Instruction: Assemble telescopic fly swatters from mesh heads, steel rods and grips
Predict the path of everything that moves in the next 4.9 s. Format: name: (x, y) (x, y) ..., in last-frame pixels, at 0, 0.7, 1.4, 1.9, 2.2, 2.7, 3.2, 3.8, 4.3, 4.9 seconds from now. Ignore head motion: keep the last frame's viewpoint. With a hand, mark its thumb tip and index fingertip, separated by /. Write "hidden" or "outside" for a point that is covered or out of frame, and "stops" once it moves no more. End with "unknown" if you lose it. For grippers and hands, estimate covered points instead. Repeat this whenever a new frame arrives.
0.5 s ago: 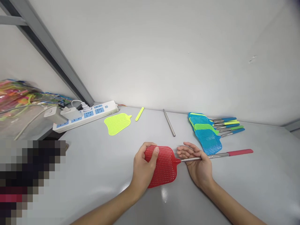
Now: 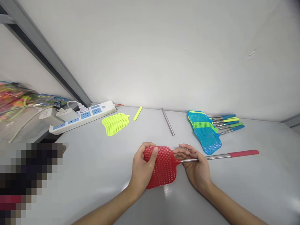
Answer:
red telescopic fly swatter: (185, 161) (183, 158) (183, 157) (178, 153) (171, 146) (169, 143) (170, 143) (173, 148) (174, 150) (175, 152)
left hand: (157, 148)/(157, 148) (156, 144)/(155, 142) (155, 143)/(154, 141) (150, 138)/(150, 135) (144, 134)/(144, 131) (142, 132)/(141, 130) (143, 133)/(143, 132) (147, 138)/(147, 138) (149, 140)/(149, 140) (150, 141)/(149, 140)
right hand: (191, 152)/(182, 146) (190, 148)/(181, 147) (188, 147)/(181, 149) (189, 144)/(182, 146) (201, 138)/(198, 141) (218, 134)/(214, 135) (235, 134)/(232, 135) (234, 137)/(234, 147) (228, 140)/(227, 150) (217, 142)/(217, 152)

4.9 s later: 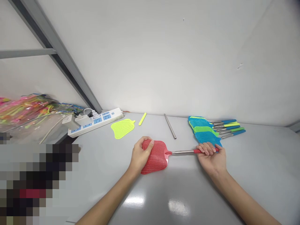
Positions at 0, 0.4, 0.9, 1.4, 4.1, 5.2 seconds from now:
red telescopic fly swatter: (176, 153) (176, 152) (175, 151) (173, 147) (211, 129) (211, 129)
neon yellow mesh head: (122, 128) (122, 128) (122, 128) (122, 128) (136, 138) (143, 140)
left hand: (154, 142)/(153, 142) (153, 141)/(153, 141) (152, 140)/(152, 140) (149, 137)/(149, 136) (139, 137)/(135, 139) (149, 145)/(139, 129)
right hand: (215, 144)/(216, 153) (214, 144)/(215, 152) (210, 144)/(213, 149) (211, 135)/(203, 138) (238, 140)/(250, 136) (176, 134)/(174, 129)

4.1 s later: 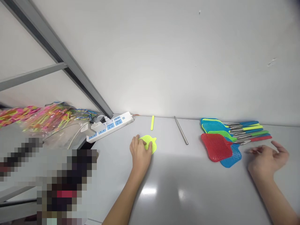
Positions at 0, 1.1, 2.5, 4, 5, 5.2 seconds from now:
neon yellow mesh head: (148, 144) (154, 147) (159, 161) (166, 166) (159, 167) (158, 168)
steel telescopic rod: (181, 131) (181, 133) (194, 118) (187, 127) (183, 126) (179, 129)
left hand: (151, 143)/(147, 145) (162, 152)/(151, 135) (171, 170)/(165, 144) (176, 181)/(174, 147) (159, 152)/(186, 165) (156, 151)/(183, 166)
right hand: (261, 148)/(277, 144) (189, 140)/(186, 134) (226, 99)/(212, 106) (200, 100)/(191, 107) (195, 103)/(187, 109) (190, 106)/(182, 112)

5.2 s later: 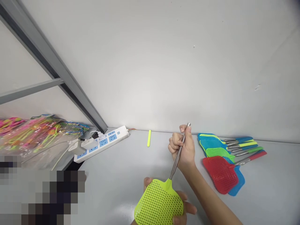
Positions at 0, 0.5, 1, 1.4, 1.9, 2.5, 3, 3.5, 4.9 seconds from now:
neon yellow mesh head: (159, 204) (153, 195) (163, 176) (166, 184) (163, 184) (164, 183) (162, 181) (160, 177) (156, 174)
steel telescopic rod: (180, 151) (182, 148) (199, 141) (208, 152) (193, 147) (193, 146) (194, 146) (194, 143) (184, 134)
neon yellow grip: (149, 138) (149, 138) (149, 138) (149, 138) (149, 138) (149, 138) (149, 138) (149, 138) (171, 147)
left hand: (155, 177)/(186, 197) (149, 162)/(168, 164) (161, 174)/(167, 171) (163, 173)/(172, 175) (163, 172)/(167, 178) (164, 172)/(168, 178) (163, 171)/(168, 172) (157, 167)/(164, 166) (154, 165)/(161, 162)
right hand: (190, 127)/(183, 133) (197, 126)/(189, 132) (219, 118)/(217, 135) (219, 127)/(227, 151) (199, 128)/(205, 146) (196, 125)/(202, 144) (202, 124)/(204, 143) (225, 123)/(203, 131) (182, 149)/(174, 146)

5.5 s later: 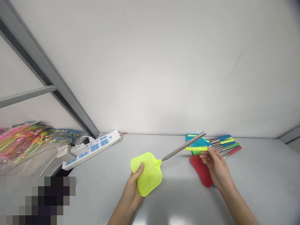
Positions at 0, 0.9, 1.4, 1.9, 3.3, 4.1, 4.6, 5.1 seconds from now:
neon yellow mesh head: (147, 173) (150, 174) (150, 175) (149, 174) (157, 184) (159, 185) (160, 185) (159, 176)
steel telescopic rod: (184, 146) (189, 152) (189, 152) (188, 154) (187, 160) (186, 159) (188, 160) (189, 157)
neon yellow grip: (197, 149) (220, 140) (221, 141) (223, 140) (208, 144) (206, 143) (209, 144) (216, 145)
left hand: (146, 164)/(150, 160) (150, 165)/(151, 162) (151, 165)/(152, 162) (150, 165)/(152, 162) (157, 172)/(159, 171) (157, 175)/(163, 174) (156, 175)/(164, 174) (151, 169)/(159, 165)
right hand: (208, 148)/(206, 151) (229, 136)/(224, 137) (230, 137)/(225, 137) (236, 135)/(229, 135) (218, 132)/(222, 145) (216, 132)/(219, 144) (219, 133)/(224, 144) (227, 134)/(230, 144)

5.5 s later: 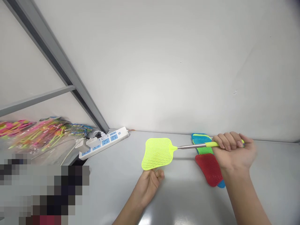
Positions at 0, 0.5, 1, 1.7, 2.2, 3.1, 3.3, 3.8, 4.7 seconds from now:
neon yellow mesh head: (158, 153) (146, 145) (132, 139) (139, 157) (137, 154) (142, 156) (141, 154) (144, 155) (145, 157)
steel telescopic rod: (193, 146) (190, 146) (187, 148) (190, 154) (187, 155) (193, 154) (191, 154) (192, 155) (194, 154)
neon yellow grip: (225, 143) (222, 150) (223, 155) (226, 156) (221, 158) (228, 156) (226, 156) (228, 156) (237, 155)
left hand: (156, 164)/(158, 162) (148, 144)/(145, 133) (152, 136)/(152, 120) (158, 147)/(155, 133) (156, 146)/(151, 134) (162, 147)/(159, 135) (161, 145)/(159, 134) (163, 147)/(162, 136) (165, 147)/(173, 137)
right hand: (241, 138)/(240, 147) (243, 146)/(238, 155) (244, 148)/(244, 165) (246, 146)/(247, 162) (245, 150)/(242, 167) (247, 146)/(250, 162) (244, 146)/(248, 162) (251, 146)/(250, 161) (258, 143)/(250, 157)

